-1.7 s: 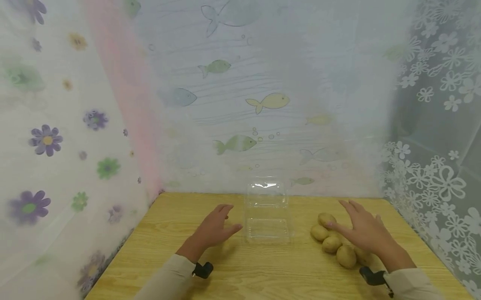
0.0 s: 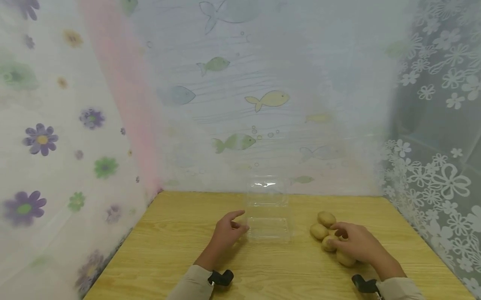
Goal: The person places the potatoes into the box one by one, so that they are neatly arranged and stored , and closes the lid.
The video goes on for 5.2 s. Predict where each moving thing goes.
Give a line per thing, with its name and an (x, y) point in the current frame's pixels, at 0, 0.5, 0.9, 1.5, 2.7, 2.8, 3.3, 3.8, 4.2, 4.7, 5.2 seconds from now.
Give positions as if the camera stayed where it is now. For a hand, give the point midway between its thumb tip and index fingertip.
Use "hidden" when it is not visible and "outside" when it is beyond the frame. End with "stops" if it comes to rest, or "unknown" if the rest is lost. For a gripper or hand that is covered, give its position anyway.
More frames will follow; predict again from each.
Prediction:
small yellow potato: (331, 243) (332, 243) (332, 243) (332, 243) (332, 245) (332, 245) (332, 244) (332, 242) (332, 235) (327, 227) (318, 219)
left hand: (245, 218) (246, 221) (246, 223) (246, 224) (247, 228) stops
right hand: (325, 234) (325, 239) (325, 241) (325, 243) (326, 244) (325, 244) (325, 243) (326, 242) (326, 235) (321, 226) (313, 218)

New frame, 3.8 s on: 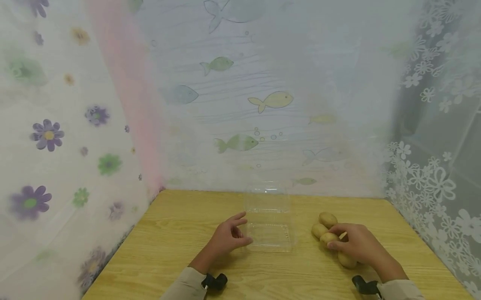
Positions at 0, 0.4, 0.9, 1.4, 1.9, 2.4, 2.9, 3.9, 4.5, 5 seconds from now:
small yellow potato: (329, 241) (329, 235) (324, 227) (316, 218) (308, 210) (301, 204) (293, 202) (270, 214) (263, 220) (261, 226)
right hand: (324, 240) (325, 234) (319, 225) (311, 217) (305, 209) (299, 204) (291, 202) (268, 213) (262, 220) (260, 226)

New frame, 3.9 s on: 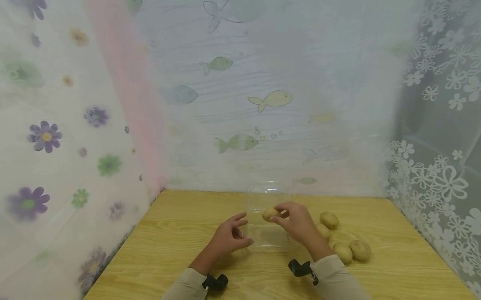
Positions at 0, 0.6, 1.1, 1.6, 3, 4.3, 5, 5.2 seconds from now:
small yellow potato: (271, 215) (265, 221) (262, 227) (262, 232) (259, 228) stops
right hand: (270, 214) (263, 221) (261, 227) stops

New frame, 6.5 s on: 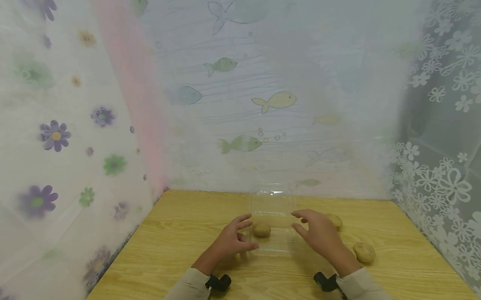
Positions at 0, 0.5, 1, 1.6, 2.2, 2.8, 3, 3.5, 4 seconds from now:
right hand: (289, 220) (304, 214) (315, 214) (321, 215) (323, 220) (319, 223) (318, 224) (315, 228) (315, 229)

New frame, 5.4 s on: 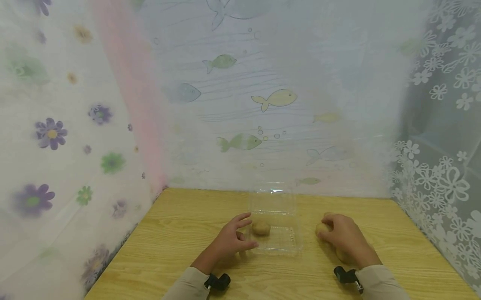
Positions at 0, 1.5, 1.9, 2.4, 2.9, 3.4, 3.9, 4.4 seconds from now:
small yellow potato: (323, 230) (320, 223) (318, 219) (306, 206) (301, 201) (296, 203) (292, 210) (286, 213)
left hand: (252, 228) (252, 225) (252, 226) (249, 218) (250, 219) (249, 219) (251, 224) (251, 225)
right hand: (317, 228) (313, 221) (311, 216) (300, 205) (296, 200) (292, 202) (287, 209) (281, 214)

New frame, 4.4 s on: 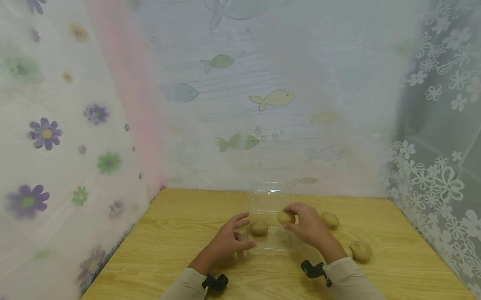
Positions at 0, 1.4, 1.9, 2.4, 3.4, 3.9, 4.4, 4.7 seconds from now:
small yellow potato: (286, 217) (279, 228) stops
right hand: (282, 218) (275, 228) (274, 230) (274, 231) (277, 229) stops

